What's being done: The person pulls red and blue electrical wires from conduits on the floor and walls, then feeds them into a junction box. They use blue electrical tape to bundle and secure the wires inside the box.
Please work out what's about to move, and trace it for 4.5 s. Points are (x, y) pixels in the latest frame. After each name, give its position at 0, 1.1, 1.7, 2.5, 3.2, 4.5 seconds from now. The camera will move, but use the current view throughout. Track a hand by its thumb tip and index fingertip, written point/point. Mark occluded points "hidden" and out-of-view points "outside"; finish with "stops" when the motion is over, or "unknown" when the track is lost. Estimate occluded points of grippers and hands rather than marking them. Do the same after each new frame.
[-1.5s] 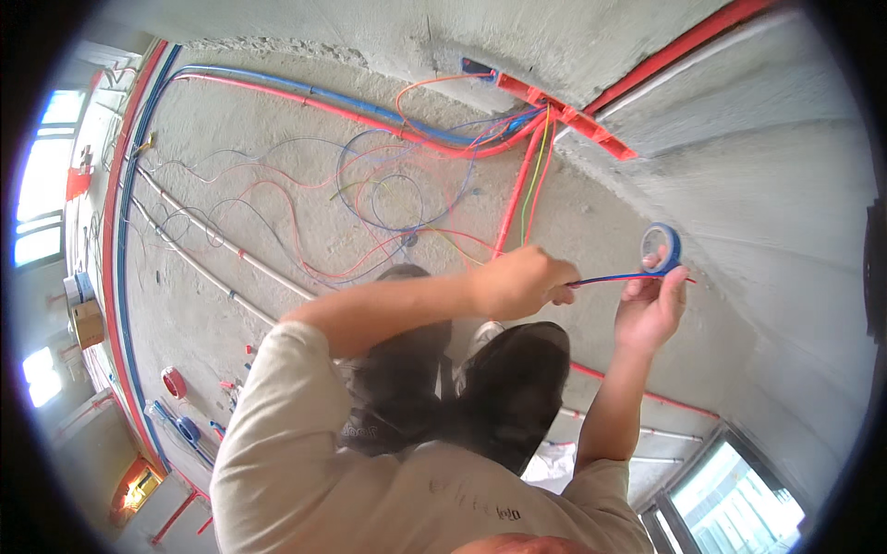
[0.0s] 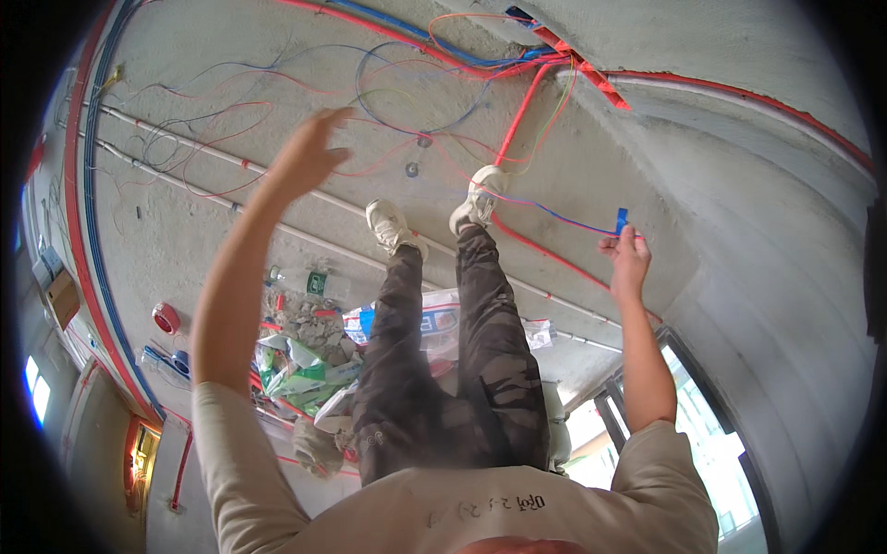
blue electrical tape roll: (621, 222) (512, 231) (514, 232) (520, 229) hidden (94, 345)
red and blue wire pair: (561, 217) hidden hidden (505, 244) hidden hidden
left hand: (344, 156)/(354, 109) (578, 66)/(581, 63) (578, 60)/(578, 55) (553, 174)/(534, 167) (329, 268)/(294, 221) (138, 395)/(143, 383)
right hand: (628, 230)/(618, 232) (522, 236)/(508, 243) (525, 234)/(507, 237) (527, 232)/(513, 238) (693, 203)/(706, 188) (90, 345)/(93, 342)

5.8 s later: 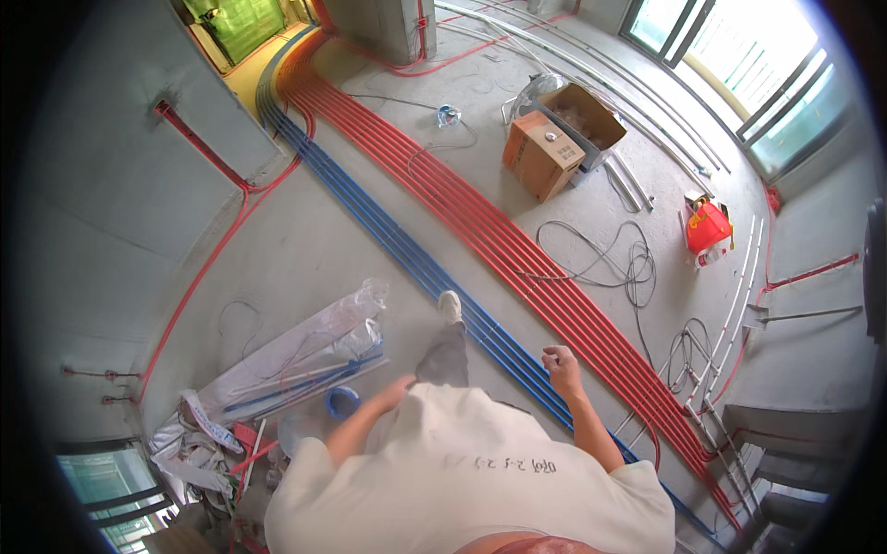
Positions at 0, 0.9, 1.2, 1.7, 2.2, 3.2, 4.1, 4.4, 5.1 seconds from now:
yellow-green wire coil: hidden hidden hidden hidden (190, 193) (190, 193) (190, 193) (194, 197) (188, 116)
left hand: (416, 390)/(418, 379) (390, 173)/(396, 188) (375, 137)/(382, 150) (334, 84)/(337, 94) (290, 79)/(291, 87) (215, 113)/(219, 115) (202, 191)/(206, 191) (206, 196)/(210, 197) (205, 109)/(207, 115)
right hand: (545, 355)/(546, 351) (515, 183)/(515, 189) (486, 94)/(486, 98) (410, 63)/(411, 68) (362, 50)/(363, 53) (263, 59)/(265, 60) (194, 151)/(197, 149) (189, 162)/(193, 163) (151, 121)/(152, 124)

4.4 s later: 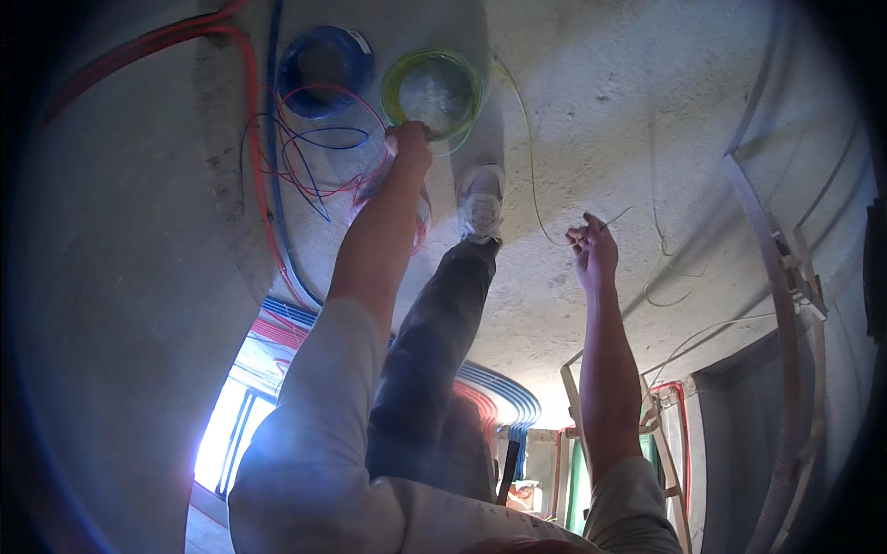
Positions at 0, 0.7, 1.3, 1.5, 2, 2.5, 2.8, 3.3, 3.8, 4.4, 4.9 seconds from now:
yellow-green wire coil: (432, 96) (308, 462) (417, 500) (399, 508) (318, 459) (265, 414) (211, 401) (153, 370) (115, 326) (61, 253) (60, 186)
left hand: (410, 119)/(402, 121) (317, 446)/(323, 427) (419, 491)/(419, 481) (405, 502)/(405, 492) (324, 460)/(328, 451) (271, 412)/(273, 408) (219, 399)/(220, 399) (161, 372)/(161, 371) (120, 327)/(119, 323) (63, 258)/(66, 253) (60, 190)/(63, 187)
right hand: (584, 219)/(581, 213) outside outside outside/(266, 553) (196, 496)/(188, 487) (128, 458)/(126, 457) (95, 441)/(92, 432) (57, 376)/(55, 370) unknown

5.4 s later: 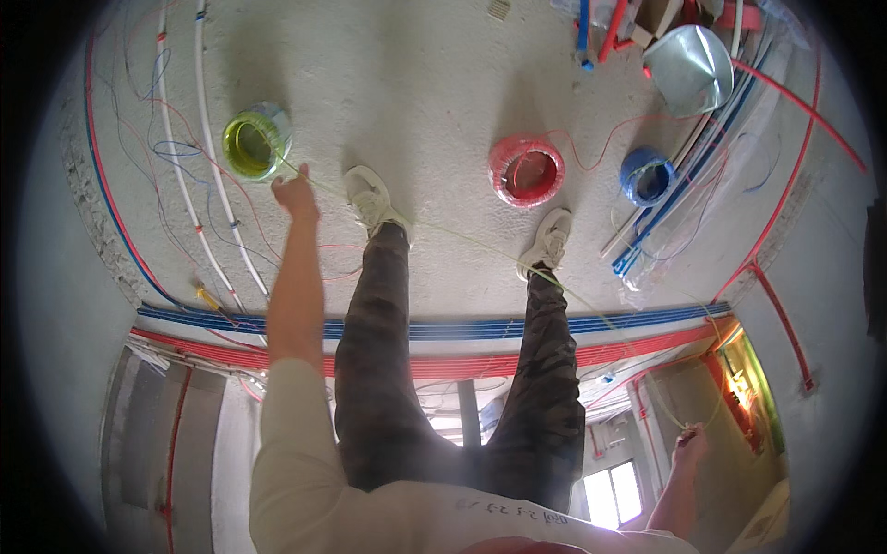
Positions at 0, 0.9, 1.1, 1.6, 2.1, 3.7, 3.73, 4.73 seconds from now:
red wire coil: (527, 170) (532, 170) (467, 112) (261, 51) (251, 57) stops
blue wire coil: (647, 176) (648, 183) (632, 184) (435, 100) (350, 113) stops
bunch of red, blue and yellow-green wires: hidden hidden hidden hidden (424, 60) (447, 60) (445, 62) hidden
left hand: (309, 156)/(300, 166) (485, 155)/(478, 143) (420, 124)/(413, 118) (256, 67)/(245, 80) (358, 233)/(356, 209) (440, 326)/(431, 328) (443, 323)/(432, 327) unknown
right hand: (693, 429)/(689, 431) (621, 184)/(631, 187) (614, 187)/(619, 184) (411, 130)/(422, 119) (431, 65)/(425, 53) (476, 58)/(473, 60) (469, 58)/(465, 58) unknown

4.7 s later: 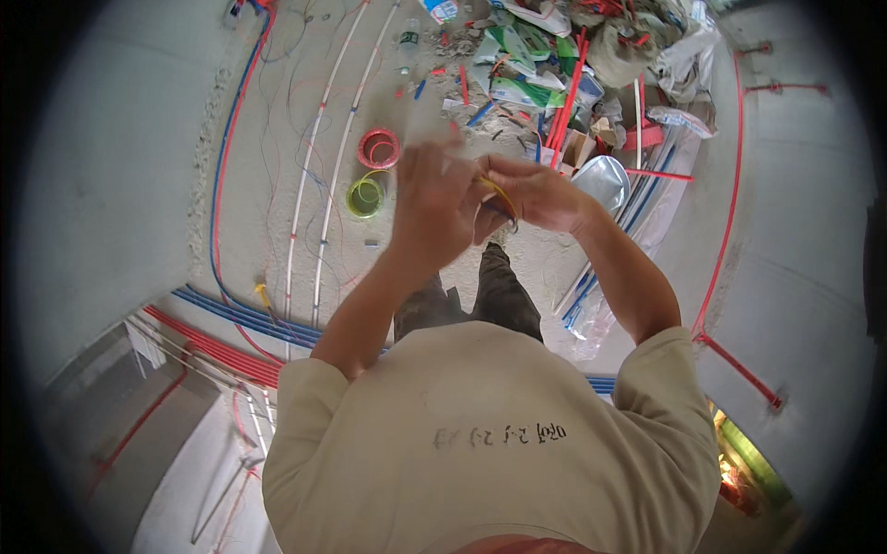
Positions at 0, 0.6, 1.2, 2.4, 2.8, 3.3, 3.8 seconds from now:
bunch of red, blue and yellow-green wires: (499, 198) (599, 138) (702, 158) (190, 64) outside hidden (96, 223)
left hand: (486, 185)/(473, 173) (189, 192)/(189, 197) (611, 168)/(614, 57) (113, 235)/(150, 235) (110, 262)/(123, 260) (174, 230)/(194, 230) (138, 291)/(164, 278)
right hand: (493, 169)/(469, 178) (708, 187)/(699, 185) (746, 164)/(705, 160) outside unknown

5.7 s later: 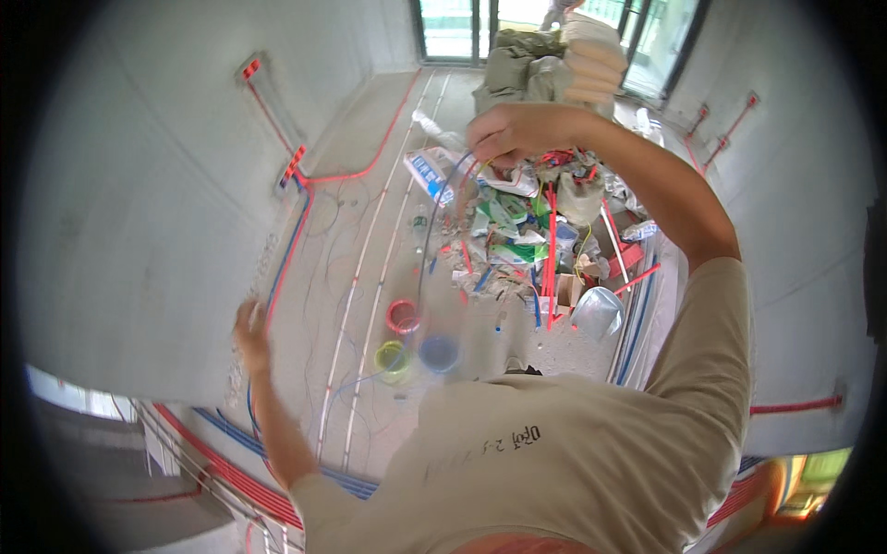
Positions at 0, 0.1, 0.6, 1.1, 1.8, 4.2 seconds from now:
bunch of red, blue and yellow-green wires: (455, 173) (406, 211) (392, 214) (365, 197) (219, 265) (199, 131)
left hand: (263, 318)/(256, 306) (322, 270)/(310, 246) (381, 227)/(388, 230) (323, 247)/(330, 253) (213, 268)/(219, 268) (176, 109)/(179, 114)
right hand: (486, 156)/(496, 164) (420, 189)/(433, 195) (410, 205)/(420, 213) (418, 167)/(423, 179) (442, 116)/(438, 123) unknown

